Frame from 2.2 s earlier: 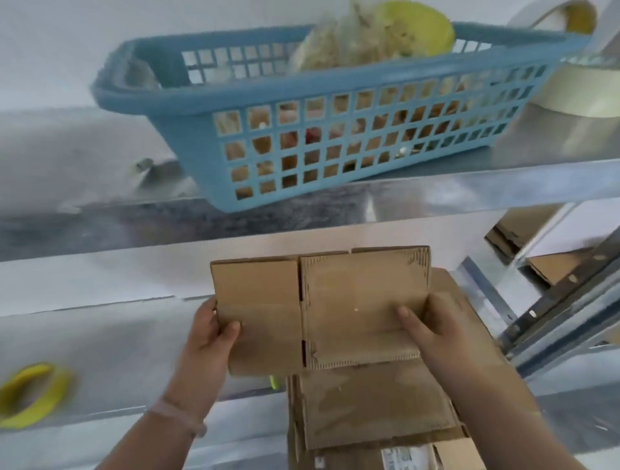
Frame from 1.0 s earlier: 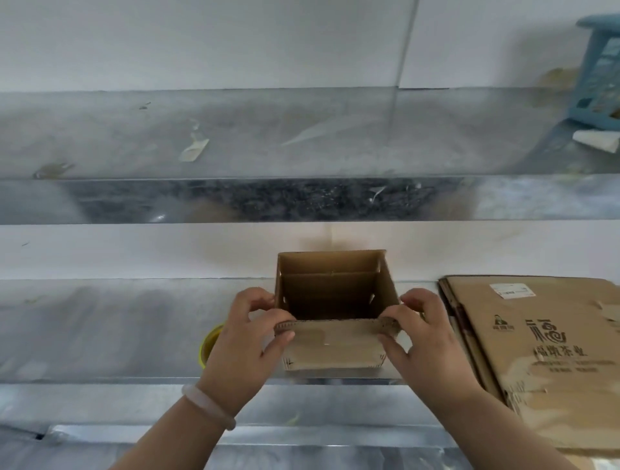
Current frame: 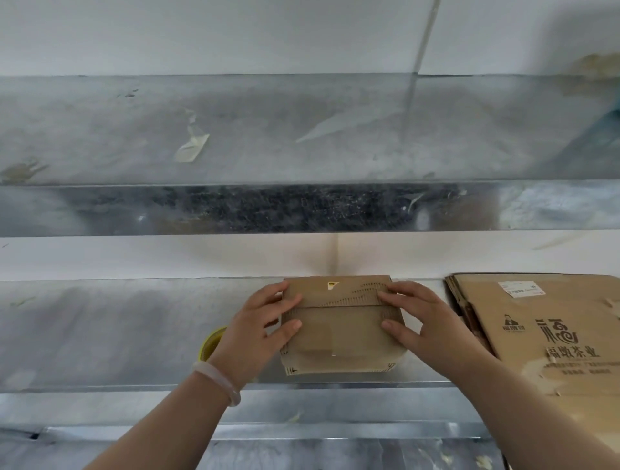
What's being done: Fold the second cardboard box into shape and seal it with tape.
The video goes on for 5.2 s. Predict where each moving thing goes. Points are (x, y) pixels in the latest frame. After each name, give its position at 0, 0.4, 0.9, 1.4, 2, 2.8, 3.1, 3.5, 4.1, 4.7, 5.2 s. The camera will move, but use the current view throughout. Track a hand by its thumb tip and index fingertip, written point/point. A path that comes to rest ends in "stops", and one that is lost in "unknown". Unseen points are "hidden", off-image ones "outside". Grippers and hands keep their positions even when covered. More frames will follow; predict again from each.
small brown cardboard box: (339, 324) (363, 324) (367, 322) (371, 324) stops
yellow roll of clear tape: (215, 347) (215, 347) (229, 355) (354, 281) (368, 290) (379, 284) (361, 290) (375, 287) (382, 287) (374, 287) (372, 288)
left hand: (297, 322)/(302, 296) (330, 320)/(333, 301) (250, 400)/(240, 364) (353, 271)/(364, 270) (393, 268)/(380, 282) (398, 264)/(388, 285) (380, 270)/(382, 278) (426, 274)/(407, 273) (448, 280)/(425, 276) (441, 279)/(407, 276) (436, 278)/(403, 274)
right hand: (382, 322)/(377, 291) (390, 317)/(388, 284) (388, 321)/(388, 286) (386, 317)/(389, 284) (409, 272)/(406, 280) (418, 276)/(416, 282) (414, 281)/(416, 287) (457, 282)/(457, 287) (439, 307)/(444, 309) (425, 316)/(432, 313) (414, 314)/(417, 312)

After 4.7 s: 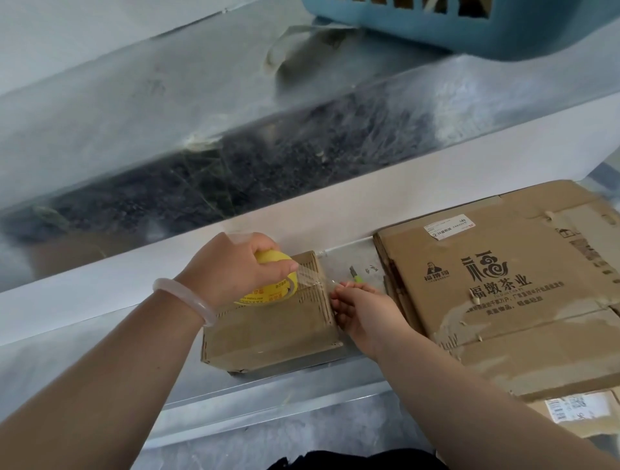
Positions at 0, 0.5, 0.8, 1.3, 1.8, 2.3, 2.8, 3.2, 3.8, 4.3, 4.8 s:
small brown cardboard box: (272, 318) (272, 318) (263, 321) (262, 324) (256, 327) (252, 322) (244, 323) (243, 323) (247, 323) (252, 321) (246, 323)
yellow roll of clear tape: (266, 278) (265, 279) (258, 280) (260, 279) (240, 286) (189, 295) (151, 325) (169, 336) (188, 333) (178, 339) (191, 337)
left hand: (295, 262)/(281, 261) (294, 261)/(280, 260) (291, 260)/(273, 267) (291, 256)/(271, 267) (255, 269)/(249, 269) (198, 293)/(194, 288) (174, 312)/(161, 320) (191, 322)/(183, 329) (207, 318)/(199, 324) (192, 338)/(197, 313) (206, 340)/(209, 313)
right hand: (334, 290)/(339, 286) (323, 291)/(333, 285) (319, 297)/(313, 288) (282, 314)/(289, 253) (282, 321)/(283, 262) (279, 320)/(284, 260) (274, 323)/(275, 265) (275, 317)/(268, 269) (213, 357)/(226, 293) (209, 373)/(226, 305) (195, 384)/(205, 318)

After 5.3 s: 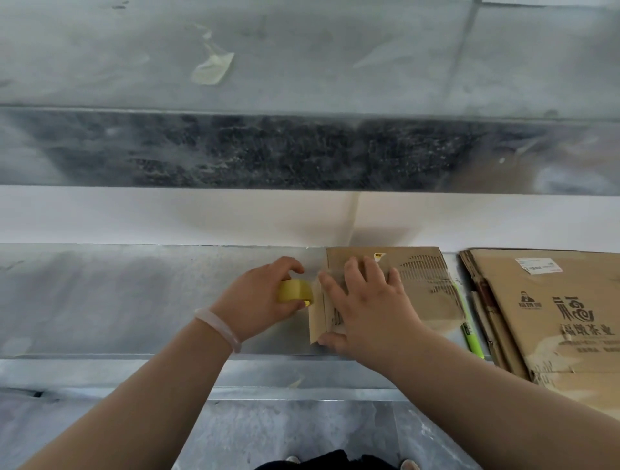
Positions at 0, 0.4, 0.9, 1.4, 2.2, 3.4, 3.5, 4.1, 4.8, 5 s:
small brown cardboard box: (387, 296) (387, 298) (389, 297) (394, 296) (394, 296) (394, 296) (394, 296) (394, 296) (403, 292) (398, 291)
yellow roll of clear tape: (294, 293) (293, 298) (285, 305) (300, 305) (295, 313) (297, 326) (300, 322) (270, 300) (270, 312) (270, 312)
green utility knife: (468, 323) (468, 323) (468, 323) (442, 316) (387, 303) (323, 298) (324, 295) (483, 269) (480, 343) (480, 343)
left hand: (308, 301)/(305, 268) (310, 298)/(309, 276) (305, 300)/(304, 281) (315, 292)/(316, 297) (311, 299)/(311, 298) (314, 292)/(314, 297) (317, 287)/(315, 294) (294, 310)/(291, 315) (345, 288)/(330, 266) (355, 271)/(321, 261)
right hand: (316, 332)/(323, 266) (321, 334)/(324, 274) (322, 331)/(325, 271) (474, 282)/(470, 254) (391, 331)/(376, 287) (345, 344)/(330, 283) (345, 337)/(330, 280) (487, 300)/(488, 277) (457, 260)/(451, 245) (426, 257)/(425, 253)

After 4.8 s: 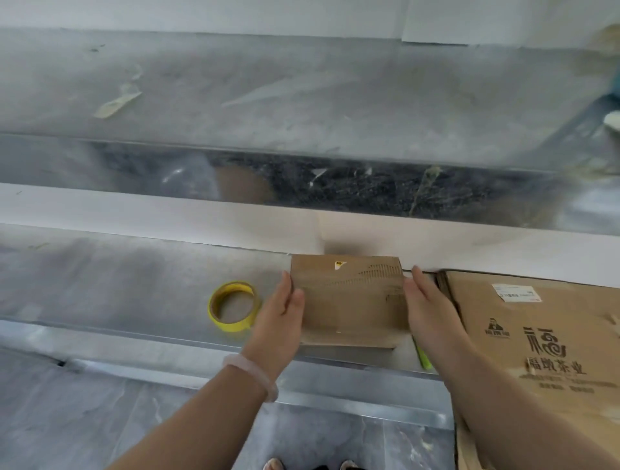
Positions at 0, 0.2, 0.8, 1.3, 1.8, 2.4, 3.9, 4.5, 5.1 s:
small brown cardboard box: (349, 300) (348, 299) (345, 300) (351, 304) (327, 290) (321, 297) stops
yellow roll of clear tape: (233, 306) (233, 306) (233, 306) (233, 306) (233, 306) (223, 300) (201, 292) (235, 280) (250, 288)
left hand: (298, 291)/(290, 270) (310, 276)/(287, 265) (297, 271)/(288, 267) (284, 281)/(292, 264) (264, 332)/(263, 346) (220, 318)/(225, 315) (196, 289)/(177, 299) (247, 296)/(210, 290) (266, 304)/(226, 295)
right hand: (410, 276)/(412, 261) (380, 270)/(387, 267) (394, 277)/(393, 272) (381, 311)/(417, 257) (326, 320)/(325, 264) (288, 315)/(301, 263) (296, 267)/(313, 269) (369, 306)/(379, 325) (363, 318)/(367, 337)

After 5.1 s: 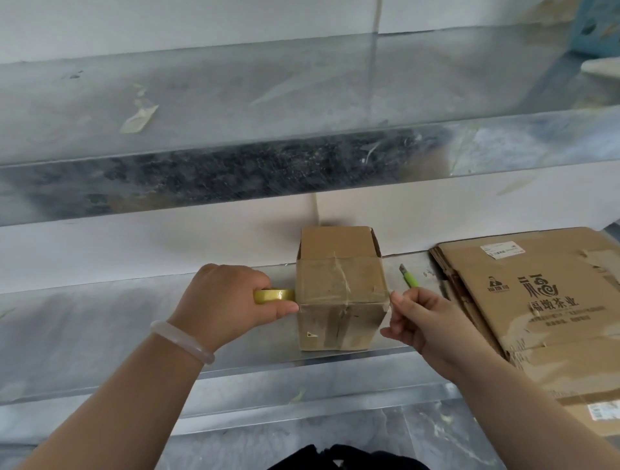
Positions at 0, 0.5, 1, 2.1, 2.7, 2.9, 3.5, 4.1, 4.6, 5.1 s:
yellow roll of clear tape: (272, 296) (273, 293) (270, 296) (248, 312) (273, 312) (270, 319) (254, 317) (254, 314) (235, 319) (221, 322)
green utility knife: (409, 278) (409, 278) (409, 278) (409, 278) (409, 278) (412, 286) (316, 307) (280, 312) (345, 333) (401, 300)
left hand: (297, 305)/(250, 308) (294, 301)/(251, 306) (293, 304)/(254, 311) (278, 322)/(277, 282) (287, 301)/(282, 316) (282, 307)/(283, 314) (269, 312)/(269, 304) (271, 305)/(273, 310) (231, 301)/(231, 300) (246, 341)/(244, 339)
right hand: (390, 297)/(397, 314) (384, 313)/(385, 305) (360, 303)/(344, 278) (328, 308)/(325, 268) (407, 270)/(410, 240) (419, 308)/(426, 293) (343, 338)/(323, 303) (325, 354)/(293, 295) (367, 370)/(348, 331) (422, 324)/(404, 294)

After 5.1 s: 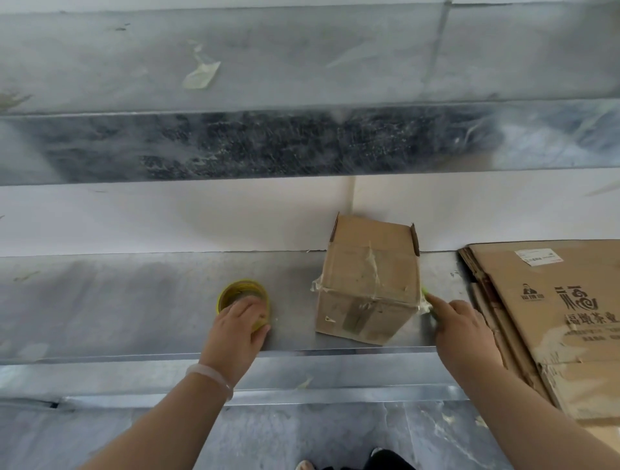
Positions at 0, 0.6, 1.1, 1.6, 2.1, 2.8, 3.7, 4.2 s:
small brown cardboard box: (369, 279) (372, 276) (375, 281) (376, 281) (403, 271) (361, 283) stops
yellow roll of clear tape: (243, 304) (246, 310) (246, 310) (246, 310) (246, 310) (240, 308) (287, 282) (286, 276)
green utility knife: (427, 299) (461, 328) (461, 328) (461, 328) hidden hidden hidden hidden
left hand: (265, 326)/(264, 324) (354, 268)/(326, 233) (331, 286)/(319, 247) (355, 281)/(332, 246) (318, 290)/(330, 300) (237, 348)/(240, 332) (302, 289)/(303, 255) (323, 283)/(314, 249)
right hand: (447, 326)/(430, 294) (389, 268)/(393, 254) (420, 289)/(413, 259) (423, 283)/(418, 256) (419, 319)/(452, 280) (363, 314)/(369, 255) (331, 267)/(337, 274) (327, 258)/(327, 267)

